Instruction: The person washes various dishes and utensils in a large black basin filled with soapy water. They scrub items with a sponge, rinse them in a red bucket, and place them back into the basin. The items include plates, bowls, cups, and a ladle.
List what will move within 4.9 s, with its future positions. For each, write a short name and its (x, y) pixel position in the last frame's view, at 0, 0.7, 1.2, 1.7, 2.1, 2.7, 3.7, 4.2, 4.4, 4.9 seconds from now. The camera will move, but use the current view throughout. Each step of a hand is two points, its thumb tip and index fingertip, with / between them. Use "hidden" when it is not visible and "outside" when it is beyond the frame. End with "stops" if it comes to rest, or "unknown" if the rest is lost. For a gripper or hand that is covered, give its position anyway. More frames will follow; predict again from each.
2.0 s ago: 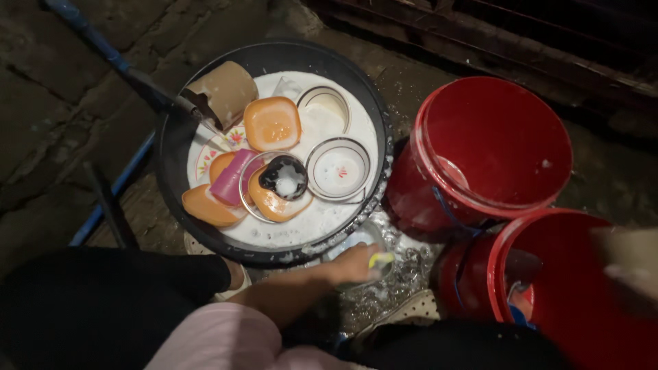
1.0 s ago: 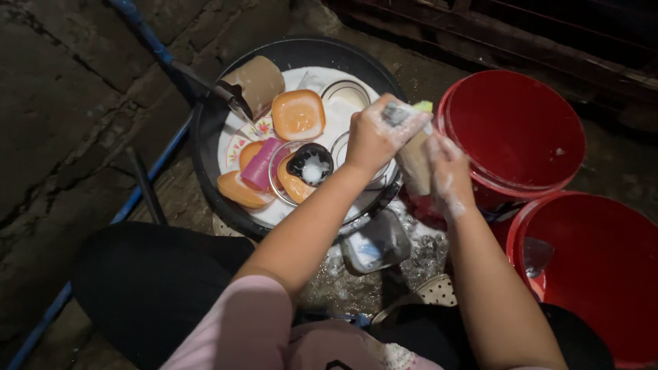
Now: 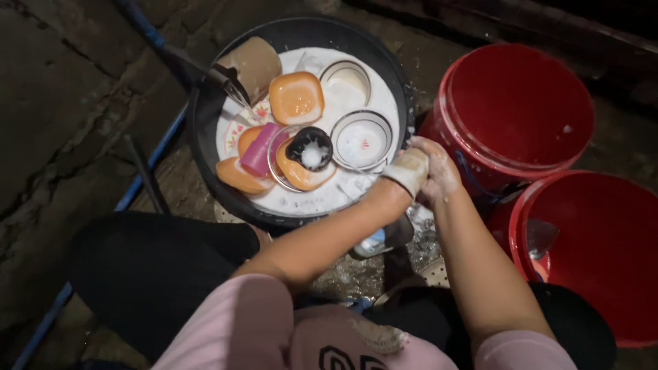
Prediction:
yellow-green sponge with steel scourer: hidden hidden (306, 122) (345, 192) (325, 191) (339, 199) (339, 158) (397, 135) (405, 124) (385, 125)
small tan cup: (408, 172) (390, 168) (355, 156) (336, 131) stops
metal ladle: (541, 235) (541, 235) (541, 235) (541, 235) (541, 235) (541, 235) outside (388, 154) (393, 147) (384, 149)
left hand: (420, 181)/(425, 172) (404, 182)/(401, 159) (310, 116)/(297, 122) (343, 201)/(344, 183) (323, 200)/(329, 179) (352, 195)/(336, 185) (323, 148)/(332, 138) (395, 144)/(387, 130) (399, 140)/(399, 112) (389, 136)/(383, 114)
right hand: (414, 139)/(412, 141) (407, 142)/(410, 135) (373, 158)/(376, 157) (458, 134)/(450, 139) (553, 228)/(547, 232) (496, 250)/(493, 254) outside/(645, 207) (401, 170)/(395, 165) (383, 180)/(379, 176) (377, 177)/(372, 177)

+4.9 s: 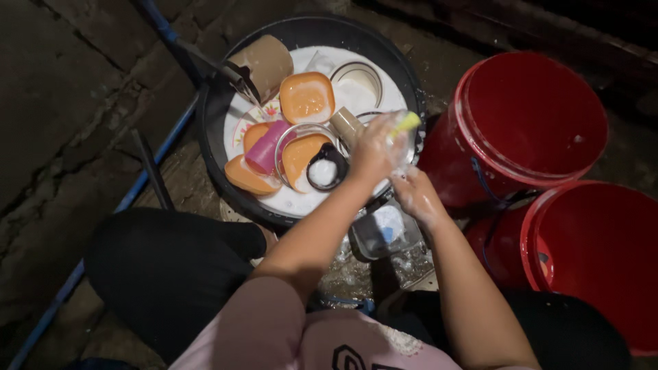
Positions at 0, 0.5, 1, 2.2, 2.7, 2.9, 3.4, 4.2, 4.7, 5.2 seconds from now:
yellow-green sponge with steel scourer: (403, 125) (359, 119) (382, 132) (447, 178) (444, 169) (442, 188) (445, 161) (334, 154) (300, 128) (366, 168)
metal ladle: (401, 149) (396, 150) (391, 158) (447, 164) (449, 159) (450, 158) (434, 175) (371, 144) (290, 99) (308, 114)
left hand: (407, 136)/(402, 115) (360, 105)/(371, 110) (395, 147)/(383, 141) (460, 181)/(450, 174) (444, 183)/(447, 172) (448, 195)/(454, 185) (442, 179)/(449, 164) (334, 157)/(330, 145) (306, 134)/(295, 121) (365, 176)/(369, 159)
right hand: (391, 177)/(386, 177) (403, 161)/(393, 185) (398, 161)/(381, 178) (481, 149)/(443, 132) (493, 147)/(471, 126) (497, 148)/(471, 130) (465, 154)/(429, 143) (451, 140)/(425, 140) (576, 194)/(557, 205) (514, 273)/(505, 269)

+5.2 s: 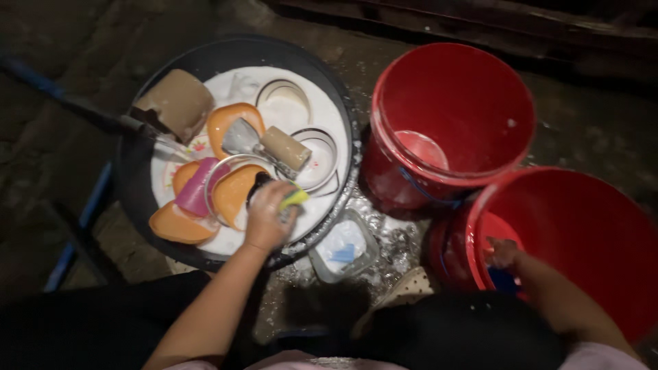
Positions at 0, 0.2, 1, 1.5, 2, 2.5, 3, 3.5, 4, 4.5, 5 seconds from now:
yellow-green sponge with steel scourer: (293, 199) (328, 228) (345, 248) (370, 194) hidden hidden hidden (319, 156) (375, 190) (343, 137) (323, 143)
blue plastic mug: (503, 279) (501, 279) (541, 260) (486, 152) (339, 207) (355, 212) (353, 209) (328, 215) (344, 167) (334, 196) (355, 179)
left hand: (295, 207)/(293, 189) (326, 240)/(331, 219) (339, 256)/(348, 237) (367, 202)/(366, 183) (377, 218)/(367, 215) (387, 190)/(381, 194) (387, 224)/(376, 214) (349, 161)/(335, 165) (371, 214)/(377, 200) (353, 125)/(343, 134) (336, 154)/(324, 130)
right hand: (481, 257)/(473, 253) (471, 255)/(464, 252) (525, 248)/(516, 247) (526, 119)/(510, 120) (372, 159)/(367, 160) (389, 159)/(388, 160) (370, 162)/(362, 157) (354, 201)/(333, 162) (375, 155)/(366, 141) (352, 158)/(341, 154) (378, 151)/(347, 150)

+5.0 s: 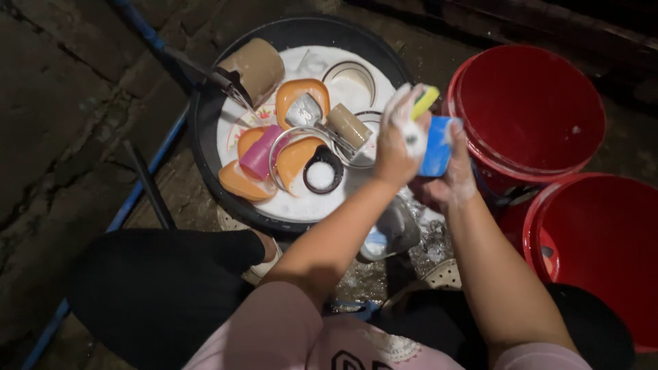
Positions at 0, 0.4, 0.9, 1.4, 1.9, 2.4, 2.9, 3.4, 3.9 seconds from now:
yellow-green sponge with steel scourer: (421, 106) (433, 184) (348, 149) (292, 126) (252, 110) (288, 113) (335, 117) (386, 174) hidden
blue plastic mug: (437, 147) (437, 173) (426, 159) (284, 124) (274, 118) (273, 115) (313, 105) (313, 112) (313, 112)
left hand: (431, 118)/(425, 93) (437, 196)/(431, 184) (442, 162)/(438, 155) (278, 106)/(273, 121) (243, 93)/(239, 110) (256, 91)/(248, 95) (346, 109)/(338, 110) (395, 167)/(384, 168) (393, 235)/(398, 222)
right hand: (461, 127)/(425, 124) (443, 130)/(423, 145) (438, 135)/(434, 135) (377, 180)/(379, 169) (358, 207)/(358, 201) (357, 204)/(360, 206) (435, 190)/(441, 189) (542, 249)/(549, 243) (498, 270)/(496, 269)

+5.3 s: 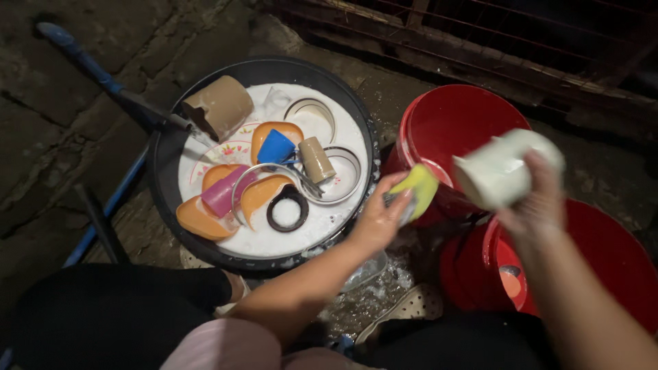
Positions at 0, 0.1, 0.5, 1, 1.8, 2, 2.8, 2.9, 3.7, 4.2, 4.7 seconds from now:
yellow-green sponge with steel scourer: (413, 192) (405, 180) hidden hidden hidden hidden (410, 146) (421, 156) (434, 118) (382, 137) hidden
white patterned mug: (507, 170) (452, 167) (413, 193) (400, 180) (397, 196) (402, 199) (412, 184) (421, 148) (462, 127) (408, 170) (388, 177)
left hand: (406, 194)/(404, 180) (411, 181)/(409, 172) (414, 226)/(419, 205) (402, 208)/(401, 195) (402, 222)/(397, 212) (411, 197)/(395, 191) (424, 151)/(419, 145) (426, 165)/(423, 151) (432, 144)/(441, 122) (405, 142)/(391, 138) (390, 209)/(386, 182)
right hand: (529, 158)/(523, 151) (474, 153)/(479, 149) (427, 162)/(423, 160) (410, 161)/(398, 152) (402, 177)/(390, 184) (408, 176)/(385, 182) (433, 151)/(397, 148) (439, 151)/(405, 146) (468, 137)/(435, 119) (423, 141)/(375, 150) (393, 154)/(384, 155)

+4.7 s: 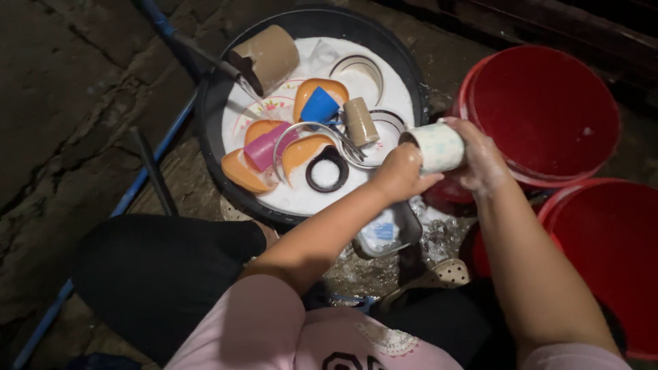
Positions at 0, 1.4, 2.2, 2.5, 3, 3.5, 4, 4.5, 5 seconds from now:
yellow-green sponge with steel scourer: hidden (405, 196) (401, 224) (424, 224) (449, 100) (438, 120) (393, 98) (383, 110) (386, 133)
white patterned mug: (434, 148) (331, 146) stops
orange serving spoon with metal spoon: hidden (553, 279) (580, 263) (651, 260) (555, 125) (432, 158) (432, 112) (430, 101) (414, 115)
left hand: (444, 179)/(443, 149) (412, 199)/(412, 190) (391, 234)/(400, 222) (425, 231)/(423, 208) (459, 125)/(448, 77) (455, 117)/(444, 111) (387, 83)/(393, 85) (394, 96)/(393, 96) (397, 135)/(399, 133)
right hand: (453, 121)/(440, 122) (498, 258)/(490, 257) (568, 289)/(591, 268) (639, 270)/outside (542, 187)/(540, 162) (426, 181)/(425, 156) (426, 161)/(420, 152) (422, 151)/(418, 150) (411, 159)/(405, 160)

